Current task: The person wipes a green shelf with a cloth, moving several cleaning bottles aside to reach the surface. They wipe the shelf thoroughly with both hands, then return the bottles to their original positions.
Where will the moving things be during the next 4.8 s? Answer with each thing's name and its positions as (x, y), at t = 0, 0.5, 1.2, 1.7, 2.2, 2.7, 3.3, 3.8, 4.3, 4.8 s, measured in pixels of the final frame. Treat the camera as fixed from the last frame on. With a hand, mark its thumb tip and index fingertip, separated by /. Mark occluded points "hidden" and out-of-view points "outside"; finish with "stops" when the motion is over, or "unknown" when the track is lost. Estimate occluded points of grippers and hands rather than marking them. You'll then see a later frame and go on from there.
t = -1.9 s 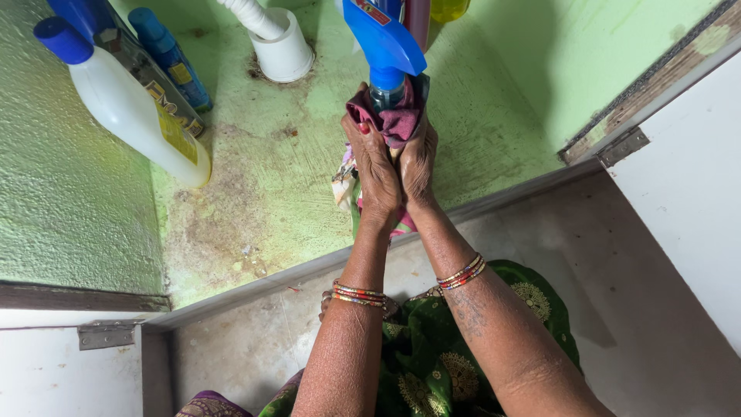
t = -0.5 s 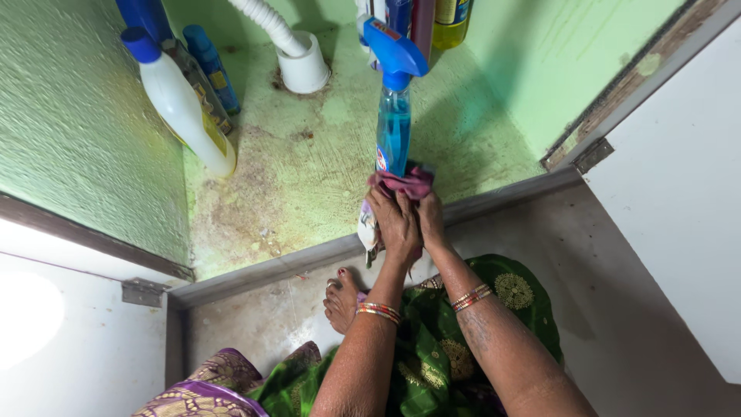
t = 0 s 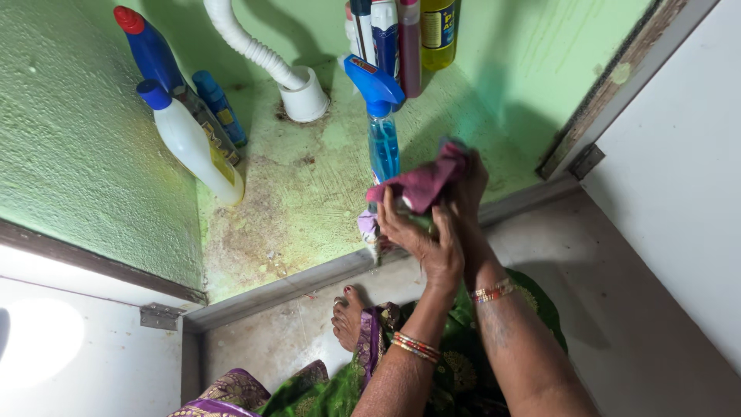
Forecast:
blue spray bottle: (383, 141) (372, 131) (370, 123) (375, 134) (365, 119) (378, 77) (371, 112) (381, 115) (379, 108) (385, 84)
pink and green floral cloth: (411, 195) (372, 169) (371, 174) (369, 200) (363, 176) (369, 117) (372, 169) (380, 186) (386, 178) (382, 128)
left hand: (439, 206)/(385, 192) (398, 140)/(362, 139) (357, 156)/(344, 143) (370, 181)/(358, 172) (340, 158)/(320, 146) (355, 121)/(372, 122) (351, 170)/(363, 164) (375, 185)/(365, 169) (378, 172)/(349, 153) (365, 123)/(370, 109)
right hand: (455, 151)/(451, 146) (377, 132)/(363, 138) (391, 147)/(394, 135) (398, 191)/(402, 171) (399, 152)/(403, 137) (358, 106)/(386, 81) (356, 160)/(391, 133) (387, 184)/(383, 169) (434, 170)/(432, 152) (408, 111)/(393, 119)

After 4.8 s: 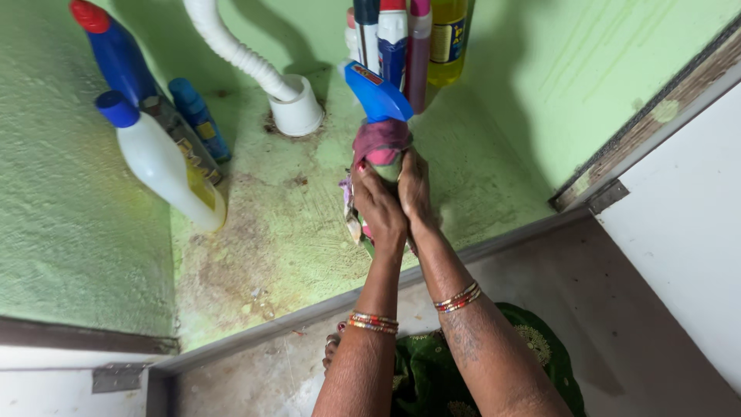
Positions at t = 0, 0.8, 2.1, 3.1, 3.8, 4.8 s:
blue spray bottle: (386, 119) (373, 169) (388, 163) (361, 95) (352, 85) (312, 57)
pink and green floral cloth: (380, 168) (380, 232) (374, 247) (373, 208) (383, 264) (357, 268)
left hand: (362, 168)/(367, 148) (376, 231)/(369, 215) (376, 243)/(353, 222) (365, 196)/(344, 169) (382, 203)/(378, 195) (322, 91)/(323, 84)
right hand: (410, 148)/(392, 154) (399, 231)/(399, 229) (377, 215)/(384, 194) (351, 151)/(368, 133) (347, 140)/(367, 115) (330, 116)/(340, 85)

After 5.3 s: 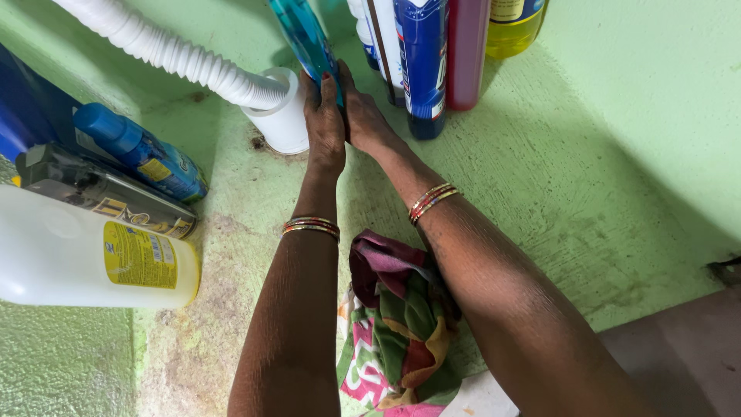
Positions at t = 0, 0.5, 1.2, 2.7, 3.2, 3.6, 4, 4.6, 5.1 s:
blue spray bottle: (301, 32) (326, 25) (367, 78) outside outside outside outside outside outside
left hand: (327, 76)/(311, 60) (344, 49)/(311, 29) (410, 167)/(366, 131) (533, 64)/(483, 30) (543, 71)/(510, 21) (552, 67)/(517, 19) (559, 72)/(505, 30) (564, 61)/(521, 11) (573, 66)/(515, 18)
right hand: (329, 105)/(344, 56) (334, 95)/(360, 43) (409, 207)/(426, 137) (523, 77)/(545, 31) (525, 81)/(548, 47) (546, 69)/(559, 44) (541, 79)/(566, 44) (536, 73)/(557, 44) (550, 74)/(558, 59)

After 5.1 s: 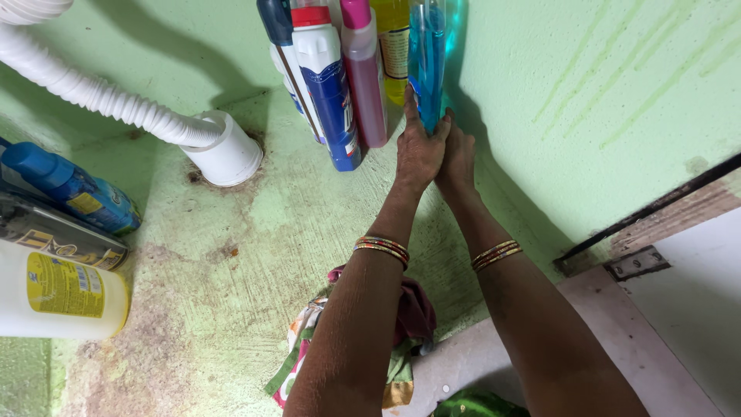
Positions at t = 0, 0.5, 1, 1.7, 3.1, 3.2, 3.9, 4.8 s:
blue spray bottle: (426, 52) (425, 53) (423, 44) (424, 45) (411, 110) stops
pink and green floral cloth: (396, 338) (396, 338) (396, 338) (396, 338) outside outside (343, 326) (326, 320)
left hand: (447, 120)/(404, 84) (447, 120)/(400, 80) (446, 104)/(402, 67) (450, 105)/(401, 73) (292, 318)/(290, 307) (240, 307)/(239, 299) (283, 363)/(287, 350) (338, 323)/(323, 287)
right hand: (433, 125)/(439, 114) (433, 122)/(434, 114) (431, 107)/(431, 108) (433, 117)/(438, 119) (421, 398)/(414, 343) (425, 379)/(421, 326) (401, 395)/(392, 321) (343, 331)/(339, 292)

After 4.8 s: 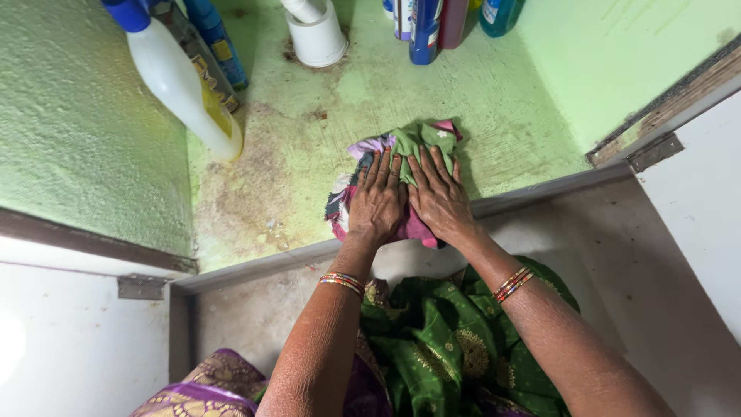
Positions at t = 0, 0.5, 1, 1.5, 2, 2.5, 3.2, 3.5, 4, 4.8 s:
pink and green floral cloth: (396, 180) (315, 209) (255, 204) (281, 198) (294, 152) (322, 107) (367, 145) (372, 190) (374, 186) (438, 121)
left hand: (404, 186)/(395, 155) (312, 217)/(309, 188) (236, 204)/(223, 190) (282, 204)/(262, 178) (295, 154)/(277, 130) (328, 97)/(315, 81) (369, 136)/(364, 116) (377, 174)/(372, 155) (382, 175)/(369, 158) (448, 116)/(435, 89)
right hand: (409, 188)/(412, 155) (330, 225)/(316, 186) (250, 228)/(232, 197) (283, 207)/(273, 177) (297, 154)/(287, 128) (337, 99)/(326, 77) (380, 138)/(382, 121) (385, 169)/(391, 159) (401, 177)/(399, 155) (452, 95)/(448, 74)

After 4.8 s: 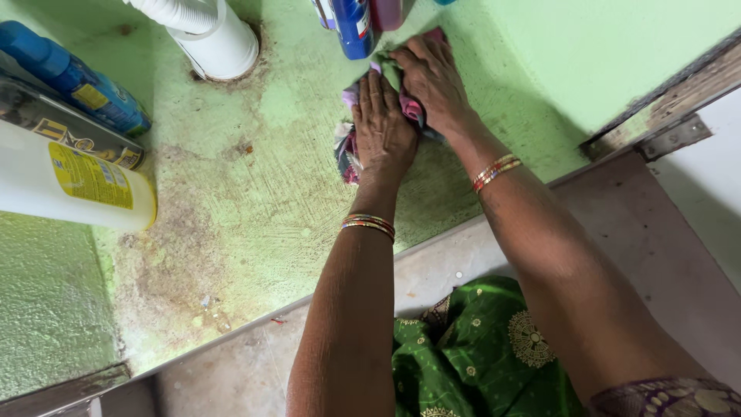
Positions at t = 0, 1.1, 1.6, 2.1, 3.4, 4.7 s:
pink and green floral cloth: (396, 104) (403, 84) (450, 64) (482, 126) (446, 96) (354, 235)
left hand: (404, 104)/(382, 72) (408, 101)/(389, 60) (454, 76)/(447, 33) (483, 142)/(490, 97) (443, 110)/(439, 68) (348, 254)/(345, 218)
right hand: (404, 76)/(393, 51) (405, 82)/(387, 51) (457, 52)/(451, 13) (496, 120)/(504, 82) (447, 87)/(446, 49) (356, 237)/(358, 204)

